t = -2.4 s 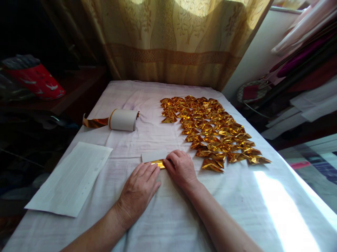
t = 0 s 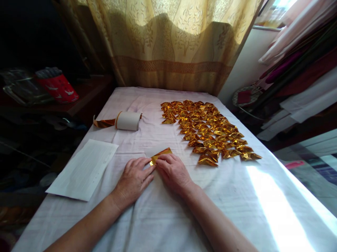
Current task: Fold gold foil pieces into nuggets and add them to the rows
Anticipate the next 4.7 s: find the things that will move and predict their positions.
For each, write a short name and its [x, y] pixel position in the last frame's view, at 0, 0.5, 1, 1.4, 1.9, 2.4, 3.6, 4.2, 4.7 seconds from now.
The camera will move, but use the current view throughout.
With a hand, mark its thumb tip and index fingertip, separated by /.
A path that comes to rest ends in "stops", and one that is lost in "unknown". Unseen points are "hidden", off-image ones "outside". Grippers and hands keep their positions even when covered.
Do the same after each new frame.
left hand: [150, 173]/[155, 166] [153, 163]/[153, 164] [153, 162]/[153, 161] [151, 157]/[151, 158] [152, 158]/[151, 158] [152, 158]/[151, 158] [150, 158]/[150, 158] [156, 162]/[157, 159] [152, 157]/[154, 159]
right hand: [161, 165]/[155, 162] [159, 165]/[155, 161] [157, 161]/[158, 163] [158, 158]/[158, 161] [157, 159]/[156, 161] [157, 159]/[158, 162] [155, 160]/[158, 159] [173, 162]/[164, 157] [167, 158]/[163, 157]

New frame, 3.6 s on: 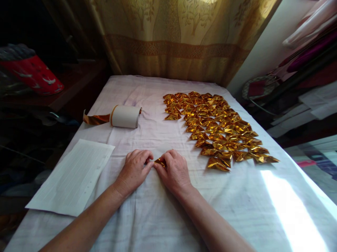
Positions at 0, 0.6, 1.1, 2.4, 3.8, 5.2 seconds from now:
left hand: [151, 162]/[151, 161] [159, 167]/[159, 163] [154, 162]/[156, 164] [159, 183]/[166, 171] [155, 176]/[162, 170] [153, 167]/[153, 163]
right hand: [157, 163]/[161, 163] [178, 166]/[168, 161] [171, 162]/[167, 160] [168, 164]/[170, 167] [167, 172]/[161, 166] [166, 160]/[171, 164]

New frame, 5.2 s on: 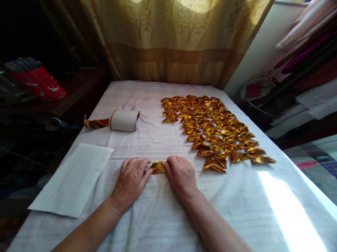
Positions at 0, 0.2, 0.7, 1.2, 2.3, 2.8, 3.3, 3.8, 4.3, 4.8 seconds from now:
left hand: [149, 169]/[150, 165] [149, 169]/[152, 166] [149, 169]/[153, 164] [149, 168]/[154, 163] [159, 172]/[159, 176] [150, 169]/[154, 168] [159, 176]/[155, 174] [154, 184]/[159, 175] [155, 187]/[158, 174] [156, 189]/[159, 178]
right hand: [163, 161]/[168, 166] [166, 160]/[168, 164] [155, 182]/[156, 163] [167, 183]/[167, 164] [172, 176]/[165, 173] [168, 178]/[162, 171] [166, 179]/[160, 171] [162, 173]/[161, 174] [161, 169]/[163, 172] [160, 171]/[163, 170]

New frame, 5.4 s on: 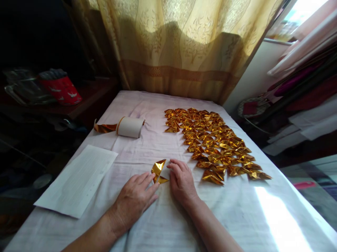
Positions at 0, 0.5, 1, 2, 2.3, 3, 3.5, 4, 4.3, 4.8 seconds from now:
left hand: [155, 194]/[158, 185] [156, 185]/[155, 182] [153, 175]/[154, 173] [157, 179]/[153, 178] [154, 177]/[153, 175] [158, 179]/[153, 175] [160, 177]/[156, 172] stops
right hand: [173, 171]/[166, 167] [177, 174]/[170, 165] [177, 179]/[171, 178] [179, 181]/[167, 174] [176, 180]/[167, 170] [168, 181]/[165, 180] [167, 175]/[165, 176] [166, 175]/[167, 176] [166, 175]/[167, 175] [170, 174]/[165, 174]

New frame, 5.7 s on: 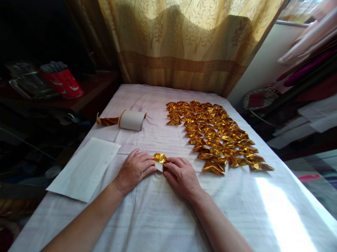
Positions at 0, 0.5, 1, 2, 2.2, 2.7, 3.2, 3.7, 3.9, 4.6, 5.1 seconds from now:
left hand: [155, 168]/[157, 165] [154, 165]/[155, 165] [154, 161]/[155, 159] [149, 160]/[158, 156] [149, 160]/[158, 156] [149, 161]/[158, 156] [150, 163]/[159, 159] [164, 172]/[170, 163] [162, 165]/[168, 157] [155, 164]/[158, 158] [157, 162]/[155, 161]
right hand: [165, 171]/[162, 167] [165, 168]/[161, 167] [168, 162]/[165, 163] [169, 157]/[167, 158] [163, 163]/[160, 152] [160, 170]/[161, 155] [169, 178]/[167, 163] [169, 178]/[168, 162] [169, 178]/[168, 162] [170, 177]/[168, 163] [171, 166]/[168, 164]

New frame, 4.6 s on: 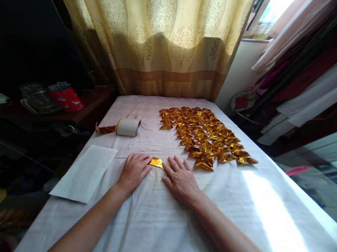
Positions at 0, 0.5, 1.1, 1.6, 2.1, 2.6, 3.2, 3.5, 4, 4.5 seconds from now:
gold foil piece with white backing: [155, 162] [157, 163] [156, 165] [157, 166] [156, 165] [156, 165] [157, 166] [156, 165] [156, 165] [154, 148]
left hand: [150, 166]/[153, 160] [151, 163]/[150, 162] [153, 173]/[155, 168] [156, 182]/[158, 171] [156, 181]/[158, 169] [155, 181]/[159, 168] [153, 185]/[156, 169] [149, 178]/[149, 166] [149, 167]/[147, 165] [146, 149]/[147, 147]
right hand: [164, 176]/[162, 164] [164, 166]/[162, 164] [164, 161]/[164, 164] [164, 162]/[165, 162] [163, 167]/[159, 158] [158, 173]/[158, 160] [163, 174]/[164, 161] [162, 174]/[164, 161] [165, 167]/[163, 160] [162, 150]/[161, 151]

